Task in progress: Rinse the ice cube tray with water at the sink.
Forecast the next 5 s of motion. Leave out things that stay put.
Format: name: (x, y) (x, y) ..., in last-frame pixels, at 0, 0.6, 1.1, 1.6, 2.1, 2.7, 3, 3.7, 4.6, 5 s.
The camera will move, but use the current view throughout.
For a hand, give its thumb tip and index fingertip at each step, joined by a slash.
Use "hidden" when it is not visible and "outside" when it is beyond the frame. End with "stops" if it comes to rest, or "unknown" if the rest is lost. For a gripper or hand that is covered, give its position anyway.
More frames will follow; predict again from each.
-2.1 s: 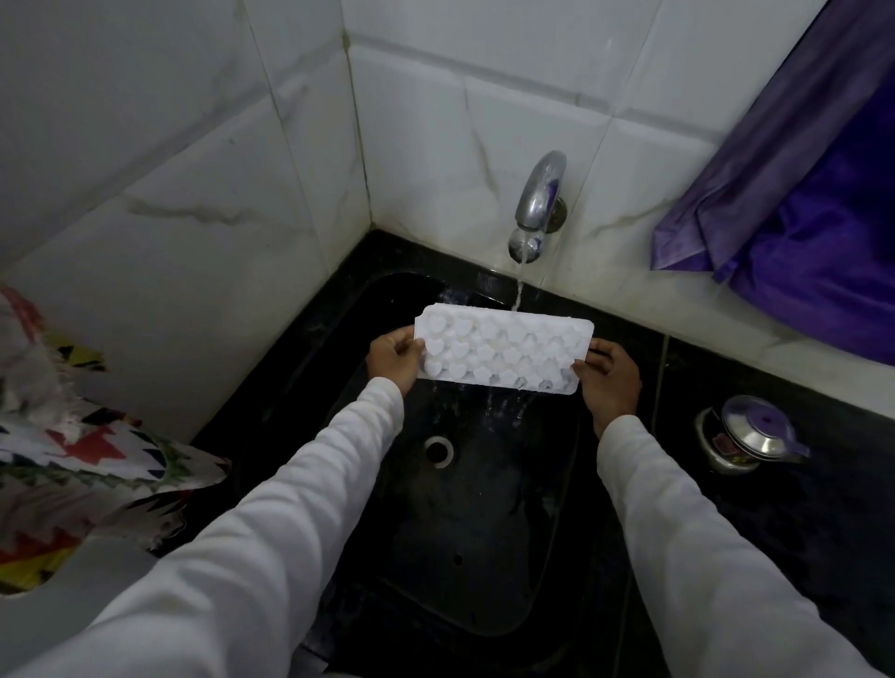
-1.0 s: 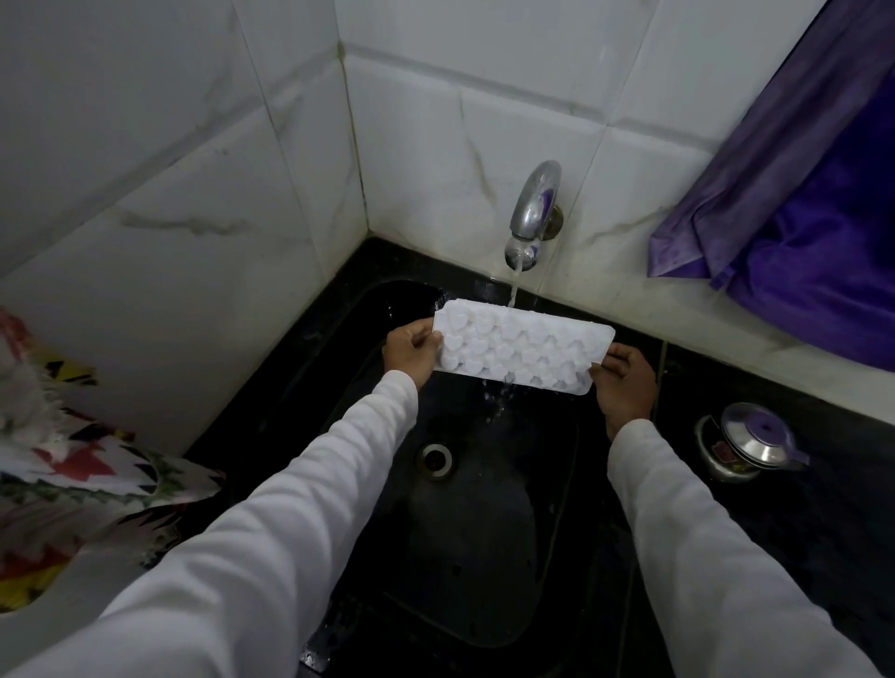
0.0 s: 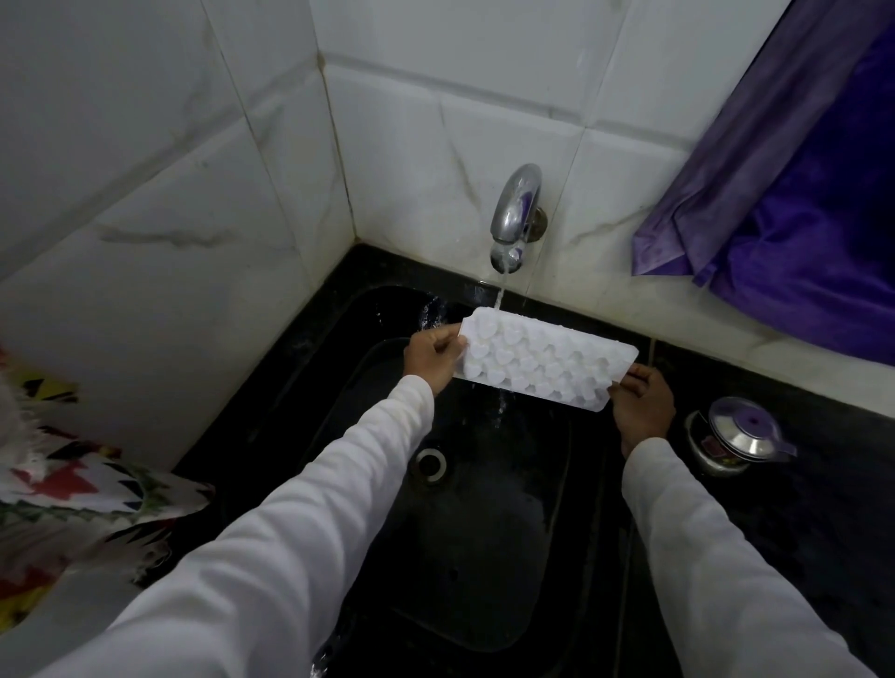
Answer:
white plastic ice cube tray: (545, 359) (479, 352) (439, 352) (477, 358) (510, 404) (469, 420) (455, 410) (454, 391) (500, 387) (514, 411)
left hand: (461, 343)/(469, 328) (394, 346)/(401, 335) (358, 355)/(364, 344) (394, 352)/(401, 344) (423, 393)/(434, 377) (396, 407)/(398, 391) (380, 390)/(382, 377) (375, 379)/(374, 363) (395, 374)/(400, 371) (397, 420)/(405, 414)
right hand: (610, 389)/(621, 370) (558, 368)/(560, 347) (519, 356)/(520, 337) (556, 361)/(557, 354) (594, 402)/(583, 421) (573, 374)/(570, 371) (510, 242)/(505, 262) (539, 366)/(535, 366) (591, 405)/(586, 401) (620, 433)/(608, 415)

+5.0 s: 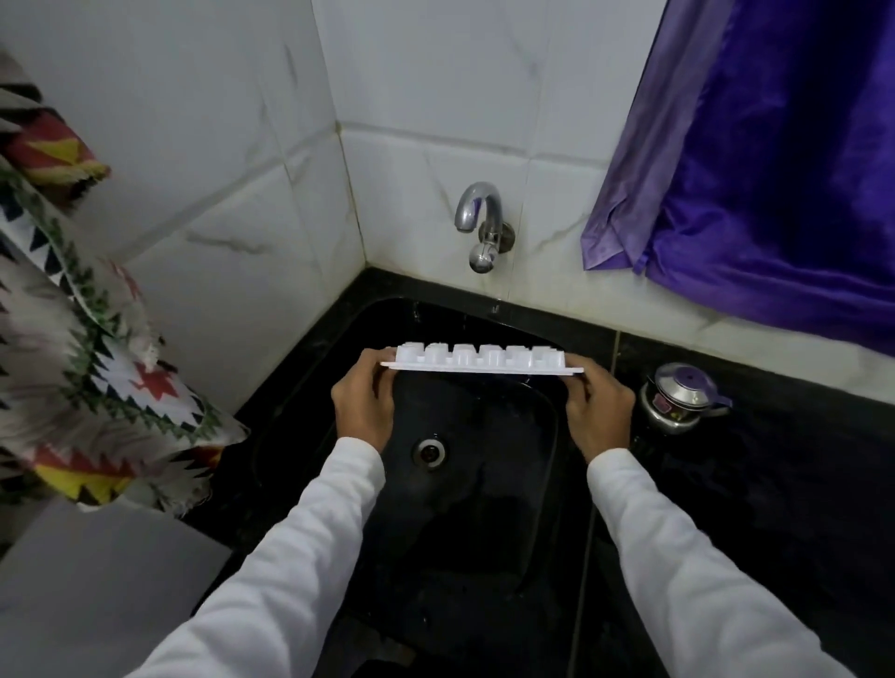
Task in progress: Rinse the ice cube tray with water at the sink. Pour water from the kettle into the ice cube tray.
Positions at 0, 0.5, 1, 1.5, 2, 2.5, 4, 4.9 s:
white plastic ice cube tray: (481, 361) (478, 380) (490, 414) (625, 481) (667, 494) stops
small steel kettle with lid: (680, 397) (680, 397) (680, 397) (680, 397) (680, 397) (680, 397) (719, 434) (693, 443)
left hand: (390, 368)/(396, 362) (384, 385)/(389, 382) (395, 390)/(383, 379) (532, 463)/(540, 434) (586, 475)/(593, 455) (559, 451)/(567, 443) (573, 467)/(582, 451) (579, 472)/(587, 452)
right hand: (571, 381)/(560, 367) (569, 408)/(556, 392) (576, 424)/(579, 414) (720, 520)/(724, 504) (773, 528)/(771, 509) (775, 465)/(775, 454) (753, 401)/(782, 438) (714, 415)/(746, 448)

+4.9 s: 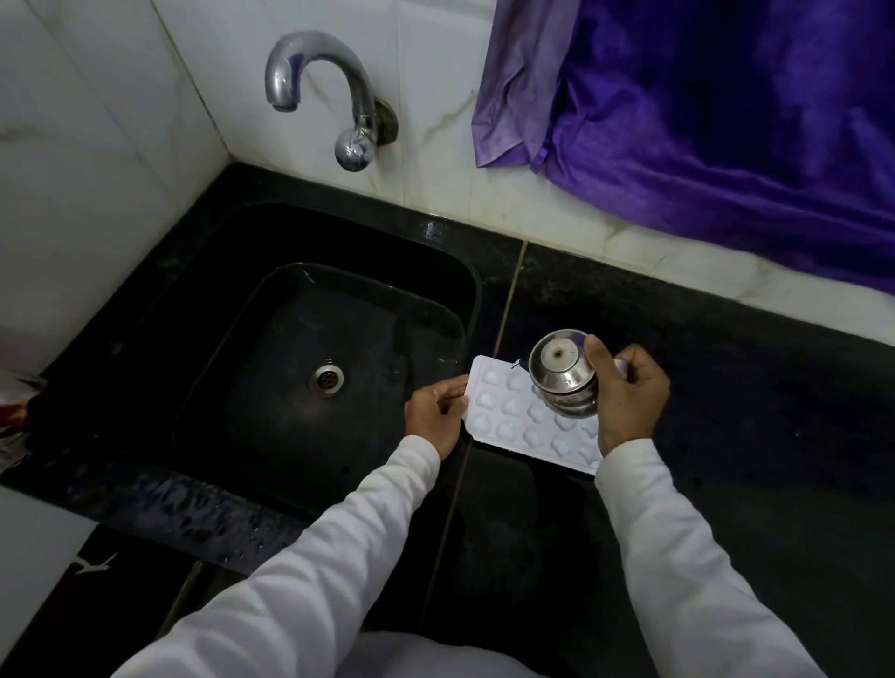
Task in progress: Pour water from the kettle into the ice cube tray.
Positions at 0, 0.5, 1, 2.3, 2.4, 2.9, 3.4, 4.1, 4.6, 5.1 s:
small steel kettle with lid: (566, 372) (567, 368) (568, 364) (598, 382) (599, 383) (603, 382) (621, 390) (628, 393) (641, 395) (657, 406)
right hand: (591, 341)/(615, 377) (590, 336)/(610, 372) (593, 329)/(613, 368) (621, 349)/(644, 390) (621, 349)/(645, 388) (631, 347)/(653, 389) (647, 354)/(666, 396) (654, 355)/(672, 398) (673, 359)/(691, 401) (687, 370)/(705, 412)

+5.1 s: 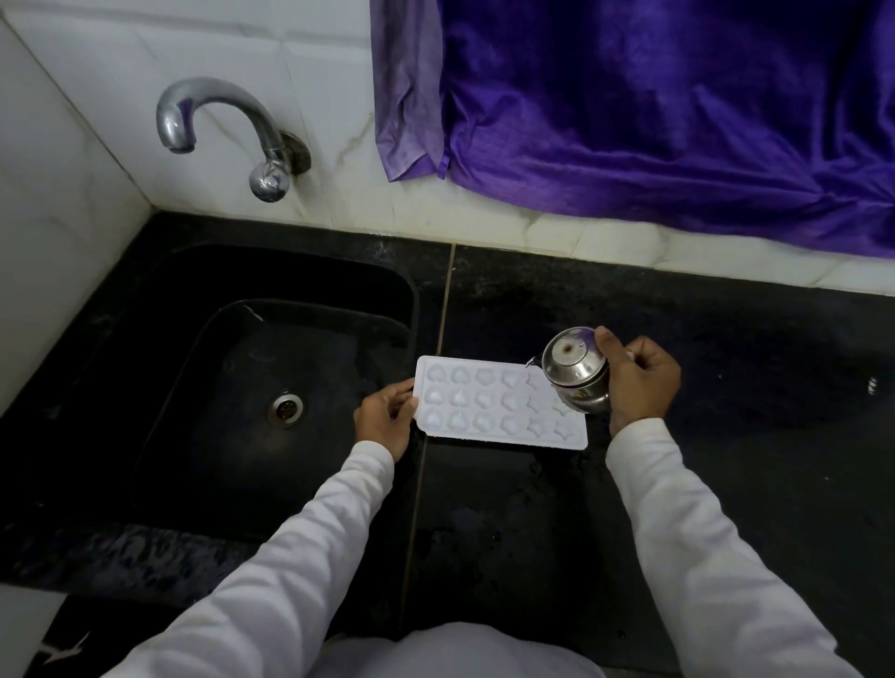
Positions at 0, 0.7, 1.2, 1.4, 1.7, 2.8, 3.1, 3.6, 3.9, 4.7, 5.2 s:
small steel kettle with lid: (580, 369) (580, 366) (587, 367) (595, 368) (606, 374) (616, 376) (623, 379) (632, 380) (634, 381) (637, 398) (632, 408)
right hand: (601, 332)/(620, 365) (602, 329)/(622, 362) (612, 329)/(630, 362) (621, 333)/(640, 366) (630, 339)/(646, 374) (642, 343)/(657, 373) (649, 345)/(664, 380) (655, 347)/(667, 380) (658, 346)/(671, 381) (665, 364)/(686, 399) (654, 375)/(672, 412)

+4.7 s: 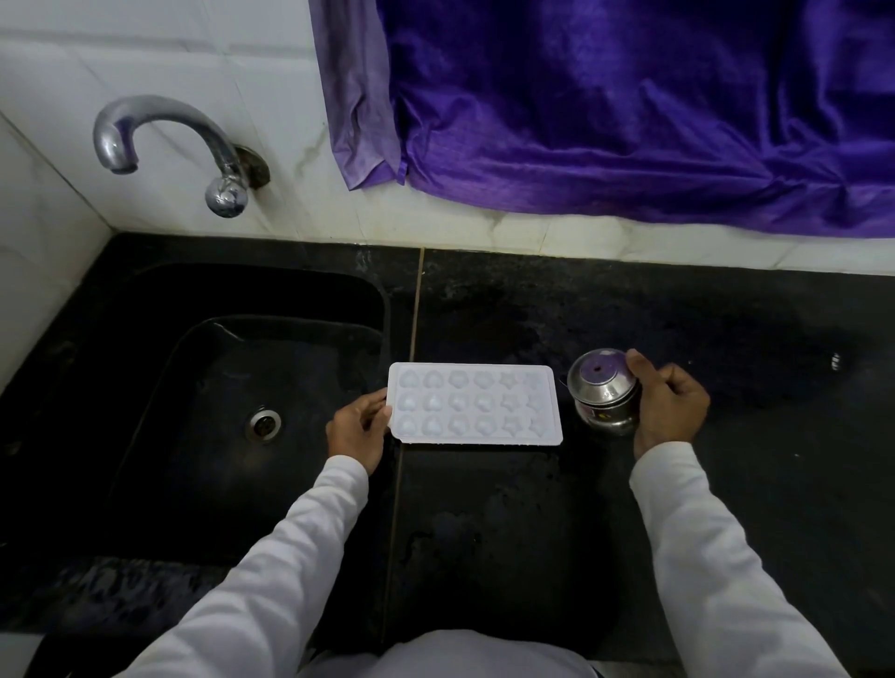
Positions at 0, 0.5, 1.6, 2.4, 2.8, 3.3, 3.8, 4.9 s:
small steel kettle with lid: (606, 390) (601, 400) (590, 397) (574, 394) (572, 392) (565, 384) (555, 383) (543, 377)
right hand: (630, 355)/(651, 388) (621, 366)/(639, 402) (614, 364)/(636, 396) (592, 360)/(613, 396) (591, 358)/(610, 393) (586, 347)/(609, 382) (570, 348)/(591, 381) (562, 337)/(585, 369)

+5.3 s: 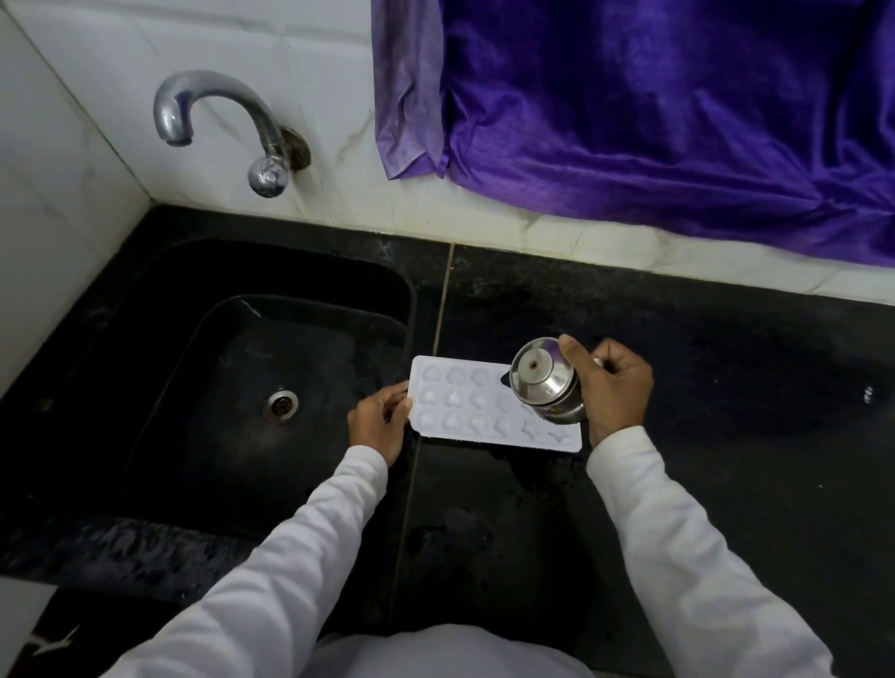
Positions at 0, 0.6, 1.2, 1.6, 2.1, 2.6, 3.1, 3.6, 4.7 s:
small steel kettle with lid: (548, 379) (544, 382) (545, 381) (534, 380) (521, 378) (519, 378) (517, 376) (503, 366) (490, 363)
right hand: (563, 338)/(590, 375) (558, 342)/(584, 379) (558, 341)/(583, 379) (550, 339)/(576, 374) (534, 338)/(561, 375) (531, 337)/(557, 372) (530, 335)/(559, 371) (515, 325)/(544, 359) (500, 322)/(529, 358)

